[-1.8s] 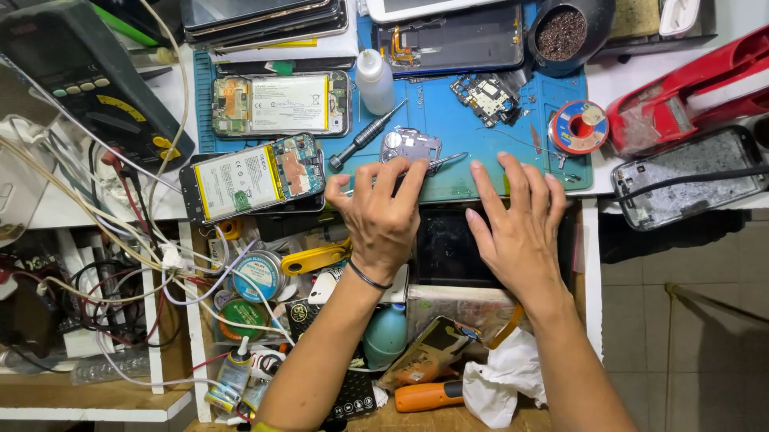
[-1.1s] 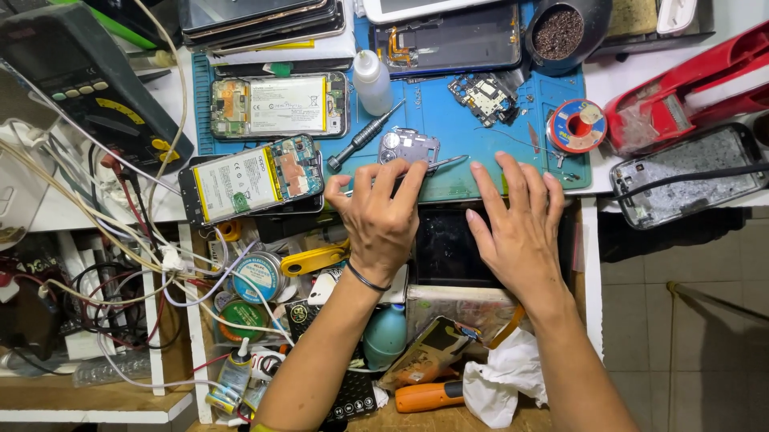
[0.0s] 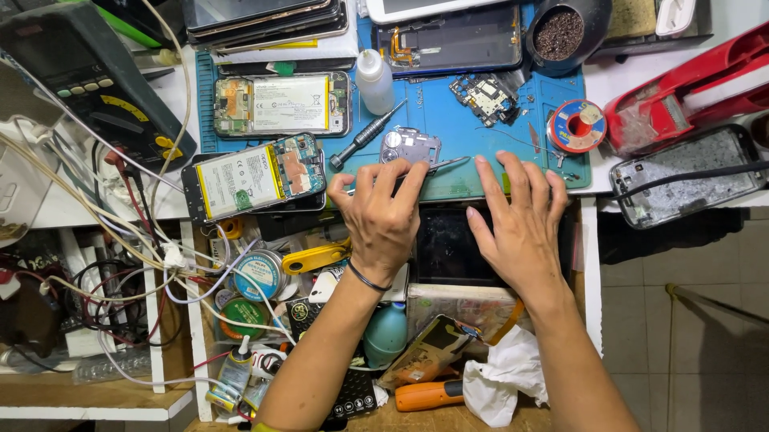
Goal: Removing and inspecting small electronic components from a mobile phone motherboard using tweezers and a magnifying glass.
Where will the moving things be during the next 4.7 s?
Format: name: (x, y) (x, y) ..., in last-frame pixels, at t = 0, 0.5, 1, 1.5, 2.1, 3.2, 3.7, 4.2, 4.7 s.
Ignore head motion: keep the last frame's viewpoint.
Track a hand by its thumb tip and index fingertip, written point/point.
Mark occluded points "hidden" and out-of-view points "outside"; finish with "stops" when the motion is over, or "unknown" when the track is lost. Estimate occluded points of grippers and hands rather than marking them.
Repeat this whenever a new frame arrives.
curved metal tweezers: (416, 173) (415, 174) (416, 174) (418, 172) (424, 173) (432, 182) stops
left hand: (408, 173)/(424, 169) (412, 175)/(426, 169) (412, 174)/(426, 168) (413, 172)/(426, 168) (417, 185)/(420, 163) (420, 192)/(433, 185) stops
right hand: (470, 209)/(479, 161) (471, 208)/(481, 160) (472, 208)/(482, 160) (473, 210)/(486, 160) (513, 216)/(510, 157) (501, 200)/(498, 169) stops

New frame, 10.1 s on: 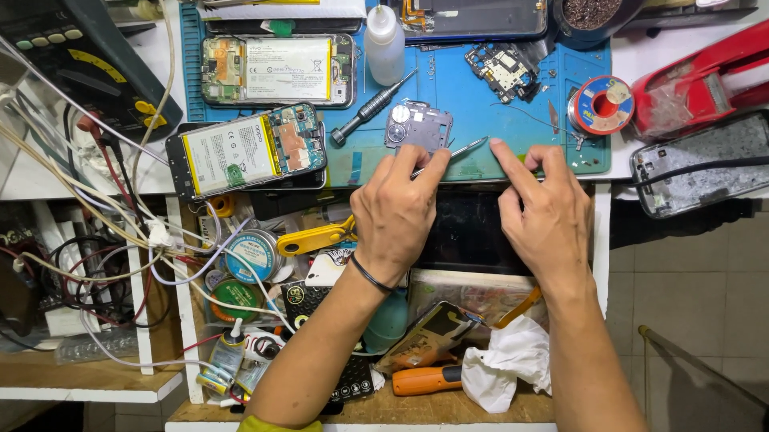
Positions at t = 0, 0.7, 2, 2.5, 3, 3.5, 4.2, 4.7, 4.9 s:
curved metal tweezers: (442, 161) (443, 161) (438, 149) (450, 176) (516, 201) (609, 171) (585, 166) (579, 169) (578, 168)
yellow folding magnifying glass: (330, 235) (330, 235) (330, 235) (330, 235) (330, 235) (352, 231) (491, 164) (491, 154) (490, 153)
left hand: (427, 168)/(444, 161) (429, 168)/(444, 161) (432, 161)/(438, 143) (445, 185)/(450, 162) (514, 217)/(527, 205) (326, 235)/(343, 212) (466, 194)/(462, 150) stops
right hand: (518, 185)/(496, 145) (517, 187)/(494, 145) (533, 180)/(529, 159) (538, 182)/(537, 161) (518, 205)/(487, 177) (619, 169)/(583, 176) (573, 160)/(563, 169) (563, 163)/(561, 173) (563, 164)/(561, 174)

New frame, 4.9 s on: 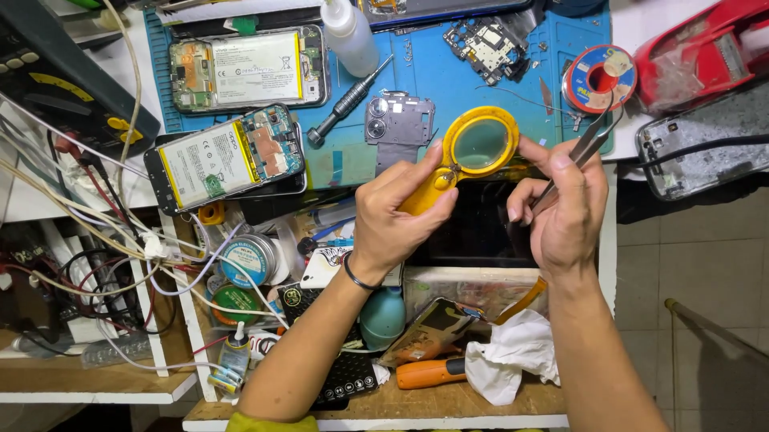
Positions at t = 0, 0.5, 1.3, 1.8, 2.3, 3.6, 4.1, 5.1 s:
curved metal tweezers: (576, 158) (577, 157) (547, 177) (499, 230) (428, 170) (430, 160) stops
yellow folding magnifying glass: (455, 166) (457, 168) (314, 299) stops
left hand: (453, 190)/(440, 147) (451, 189)/(441, 148) (413, 251)/(421, 214) (502, 208)/(520, 194) (427, 174)/(434, 165) (426, 164)/(436, 162) stops
right hand: (558, 155)/(557, 166) (558, 155)/(558, 168) (545, 173)/(513, 170) (517, 207)/(478, 227) (488, 179)/(492, 146) (484, 183)/(482, 140) stops

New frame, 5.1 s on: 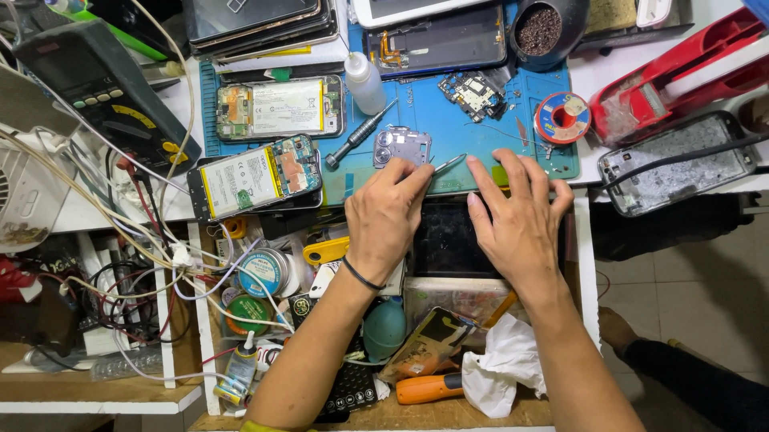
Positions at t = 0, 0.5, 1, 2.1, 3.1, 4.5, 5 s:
left hand: (424, 178)/(432, 176) (424, 177)/(432, 176) (424, 178)/(434, 176) (424, 177)/(432, 174) (424, 178)/(432, 176) (421, 180)/(431, 176) (418, 188)/(415, 175)
right hand: (473, 196)/(471, 164) (473, 196)/(471, 163) (472, 197)/(470, 164) (473, 198)/(470, 165) (473, 197)/(470, 164) (474, 197)/(469, 166) (498, 191)/(497, 180)

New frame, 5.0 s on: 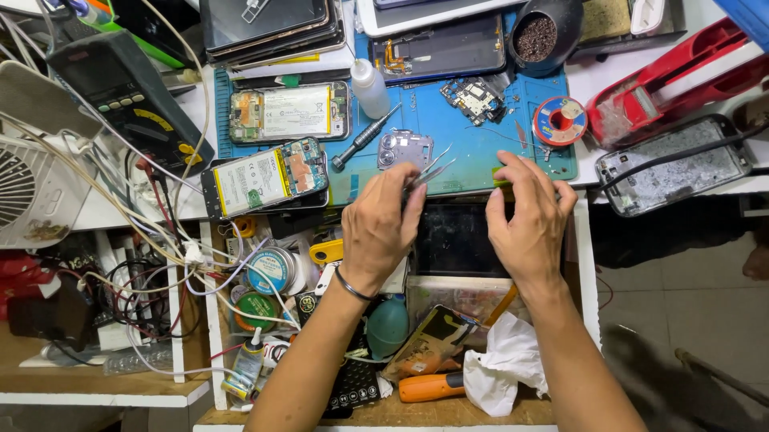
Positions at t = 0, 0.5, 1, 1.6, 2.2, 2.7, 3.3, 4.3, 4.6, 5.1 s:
curved metal tweezers: (418, 179) (371, 257) (368, 260) (370, 259) (370, 259) (370, 259) (370, 259) (370, 259) hidden hidden
opened phone with exposed yellow-edged battery and green sticker: (269, 176) (269, 176) (269, 176) (269, 176) (269, 176) (269, 176) (269, 176) (324, 188) (481, 187) (501, 205)
left hand: (419, 187)/(417, 175) (371, 266)/(380, 247) (361, 275)/(369, 256) (261, 219)/(258, 142) (265, 218)/(262, 140) (263, 219)/(261, 142) (359, 246)/(358, 233) (308, 223)/(279, 176) (456, 241)/(429, 173) (495, 211)/(496, 213)
right hand: (497, 191)/(497, 180) (536, 182)/(542, 207) (578, 211)/(574, 174) (582, 203)/(579, 169) (484, 196)/(477, 172) (484, 195)/(476, 173) (485, 195)/(476, 173) (467, 217)/(464, 197) (483, 206)/(482, 164) (512, 198)/(496, 166)

